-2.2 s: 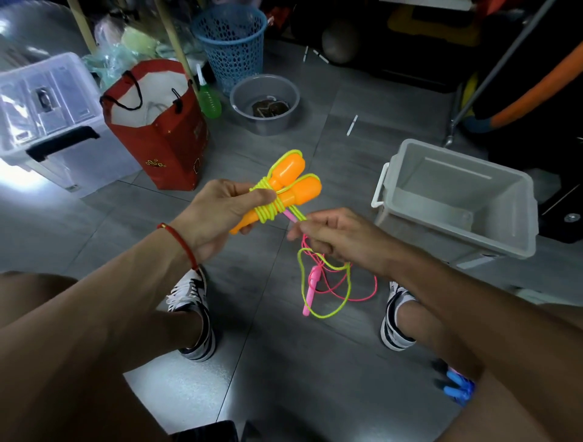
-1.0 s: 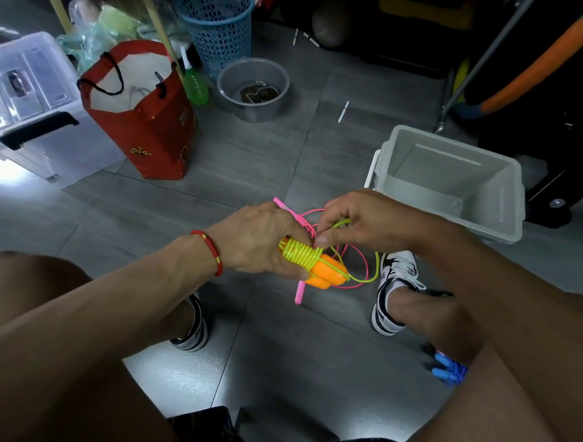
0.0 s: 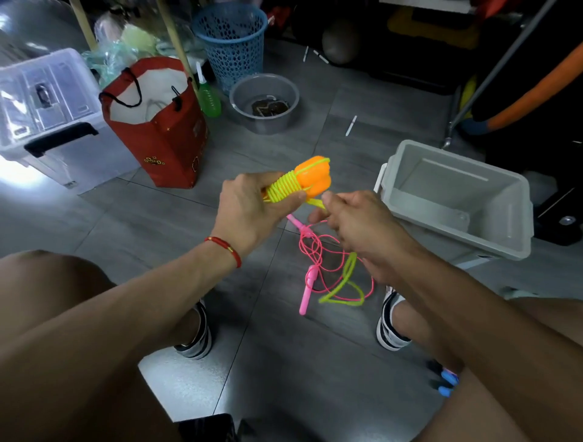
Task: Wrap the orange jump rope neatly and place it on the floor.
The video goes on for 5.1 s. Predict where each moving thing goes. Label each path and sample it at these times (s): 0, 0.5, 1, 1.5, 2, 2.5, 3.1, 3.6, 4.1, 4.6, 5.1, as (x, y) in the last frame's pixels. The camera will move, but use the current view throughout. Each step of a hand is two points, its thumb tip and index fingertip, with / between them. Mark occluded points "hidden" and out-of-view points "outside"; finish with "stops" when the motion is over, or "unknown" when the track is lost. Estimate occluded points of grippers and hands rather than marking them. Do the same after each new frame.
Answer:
orange-handled jump rope with yellow cord: (291, 185) (316, 185) (291, 182) (300, 182) (306, 194) (296, 187) (294, 180) (310, 183) (295, 200) (289, 177) (304, 174)
left hand: (303, 190)/(291, 189) (309, 188)/(318, 173) (301, 193)/(302, 199) (311, 201)/(292, 193) (300, 202)/(307, 215) (299, 201)/(307, 209) (309, 196)/(294, 194) (295, 189)/(307, 180) (284, 214)/(301, 223) (303, 195)/(293, 186) (299, 185)/(292, 175)
right hand: (323, 194)/(311, 224) (318, 162)/(330, 197) (306, 177)/(308, 204) (302, 183)/(331, 218) (313, 189)/(319, 217) (301, 192)/(310, 204) (305, 194)/(326, 216) (302, 183)/(312, 199) (292, 213)/(294, 202) (299, 193)/(314, 216) (317, 173)/(319, 196)

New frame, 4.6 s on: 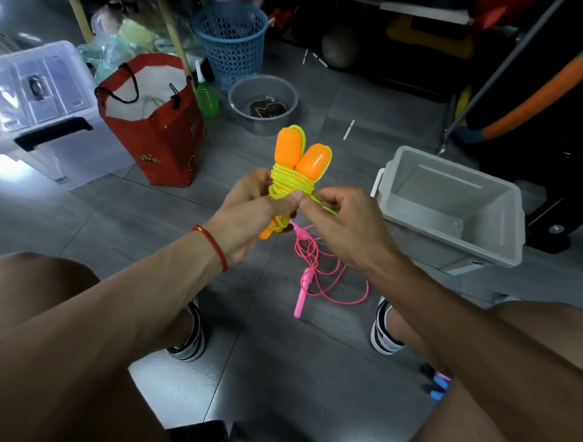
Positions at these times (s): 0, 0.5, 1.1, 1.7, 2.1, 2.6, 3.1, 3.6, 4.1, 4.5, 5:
orange-handled jump rope with yellow cord: (291, 180) (307, 178) (311, 189) (288, 188) (286, 194) (294, 206) (293, 202) (284, 218) (283, 210) (281, 205) (287, 215)
left hand: (305, 199)/(295, 189) (302, 189)/(295, 178) (314, 213)/(292, 193) (296, 199)/(290, 192) (296, 206)/(279, 193) (295, 199)/(281, 195) (294, 195)/(278, 195) (301, 203)/(271, 206) (295, 224)/(277, 204) (291, 220)/(280, 204) (293, 235)/(286, 213)
right hand: (302, 197)/(315, 220) (320, 178)/(320, 200) (298, 188)/(317, 223) (302, 195)/(309, 218) (304, 203)/(299, 207) (316, 210)/(305, 216) (311, 199)/(308, 199) (293, 229)/(302, 220) (293, 233)/(297, 219) (296, 230)/(294, 213) (303, 230)/(301, 218)

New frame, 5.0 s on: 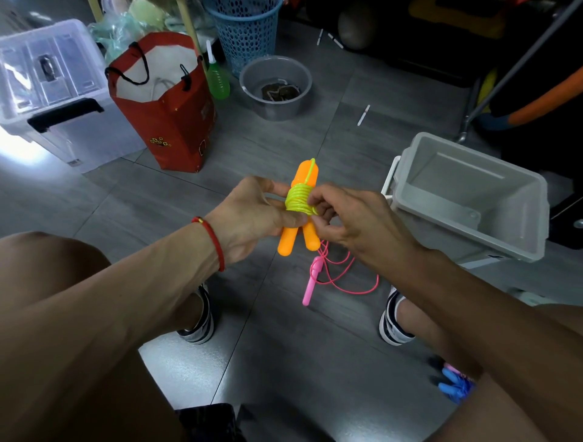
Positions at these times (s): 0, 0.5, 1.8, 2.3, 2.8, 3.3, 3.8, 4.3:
orange-handled jump rope with yellow cord: (301, 200) (301, 194) (308, 188) (306, 181) (308, 177) (312, 173) (318, 163) (320, 164)
left hand: (306, 221)/(298, 199) (313, 210)/(294, 194) (318, 199)/(297, 185) (317, 192)/(298, 179) (320, 191)/(300, 173) (322, 188)/(303, 169) (324, 177)/(309, 164) (325, 183)/(308, 164)
right hand: (317, 217)/(315, 204) (320, 207)/(318, 196) (326, 206)/(322, 195) (324, 200)/(322, 188) (329, 193)/(327, 189) (336, 184)/(330, 179) (345, 178)/(338, 179) (324, 180)/(335, 179)

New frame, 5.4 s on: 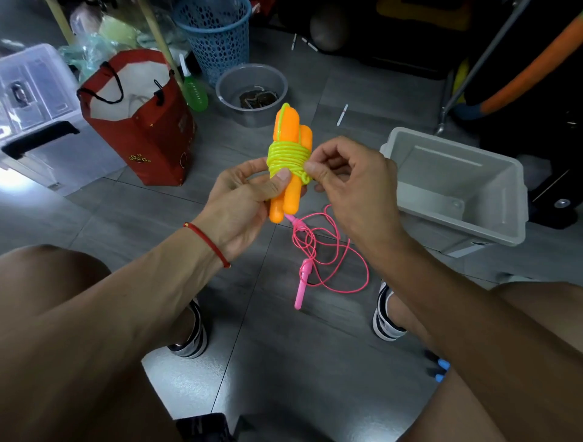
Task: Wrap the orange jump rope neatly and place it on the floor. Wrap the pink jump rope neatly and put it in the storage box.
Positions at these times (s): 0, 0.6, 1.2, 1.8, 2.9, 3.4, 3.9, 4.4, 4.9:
orange-handled jump rope with yellow cord: (289, 160) (282, 157) (280, 155) (418, 138) (488, 395) (463, 393) stops
pink jump rope: (320, 251) (320, 251) (320, 251) (320, 251) (320, 251) (320, 251) (320, 251) (320, 251) (296, 222)
left hand: (284, 176)/(285, 169) (298, 156)/(299, 175) (286, 157)/(291, 161) (432, 153)/(415, 125) (510, 289)/(513, 285) (489, 229)/(496, 225) (275, 219)/(278, 214) (266, 212)/(273, 210) (304, 185)/(298, 194)
right hand: (310, 162)/(313, 162) (314, 166)/(309, 156) (316, 187)/(331, 199) (428, 125)/(416, 135) (486, 400)/(483, 401) (537, 349)/(539, 344) (391, 241)/(389, 241) (294, 301)/(295, 298) (285, 244)/(301, 227)

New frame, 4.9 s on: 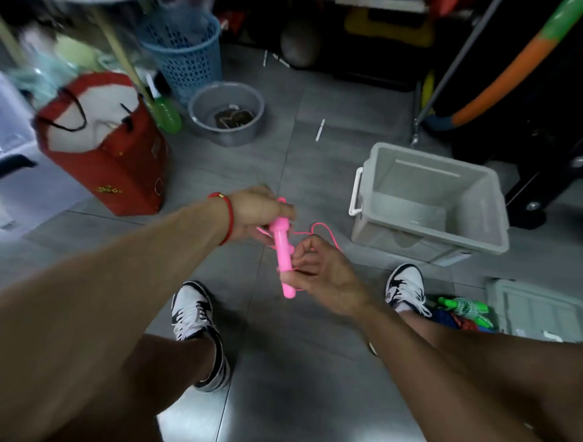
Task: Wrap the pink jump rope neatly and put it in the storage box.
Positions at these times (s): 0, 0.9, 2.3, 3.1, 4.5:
pink jump rope: (287, 248) (310, 253) (331, 261) (286, 302) (323, 247)
left hand: (298, 217)/(292, 225) (287, 222)/(281, 239) (210, 227)/(213, 202) (214, 268)/(213, 260) (306, 249)/(313, 254)
right hand: (283, 281)/(298, 261) (282, 209)/(304, 220) (367, 236)/(381, 265) (300, 271)/(292, 263) (359, 229)/(345, 216)

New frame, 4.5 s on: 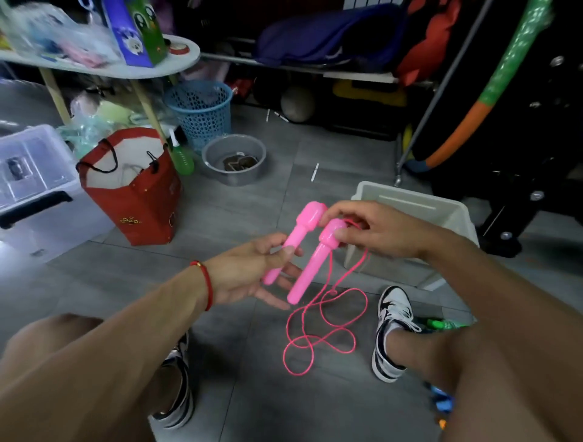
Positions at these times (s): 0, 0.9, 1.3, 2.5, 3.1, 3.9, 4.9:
pink jump rope: (314, 264) (287, 198) (278, 214) (252, 217) (283, 235) (260, 180) (302, 288)
left hand: (295, 252)/(301, 258) (254, 202)/(261, 202) (274, 223)/(280, 220) (222, 234)/(223, 234) (269, 253)/(274, 260) (260, 191)/(273, 193) (284, 304)/(276, 305)
right hand: (334, 237)/(324, 227) (307, 212)/(316, 233) (288, 225)/(296, 242) (345, 181)/(347, 180) (280, 199)/(284, 212) (274, 214)/(280, 238) (303, 260)/(317, 255)

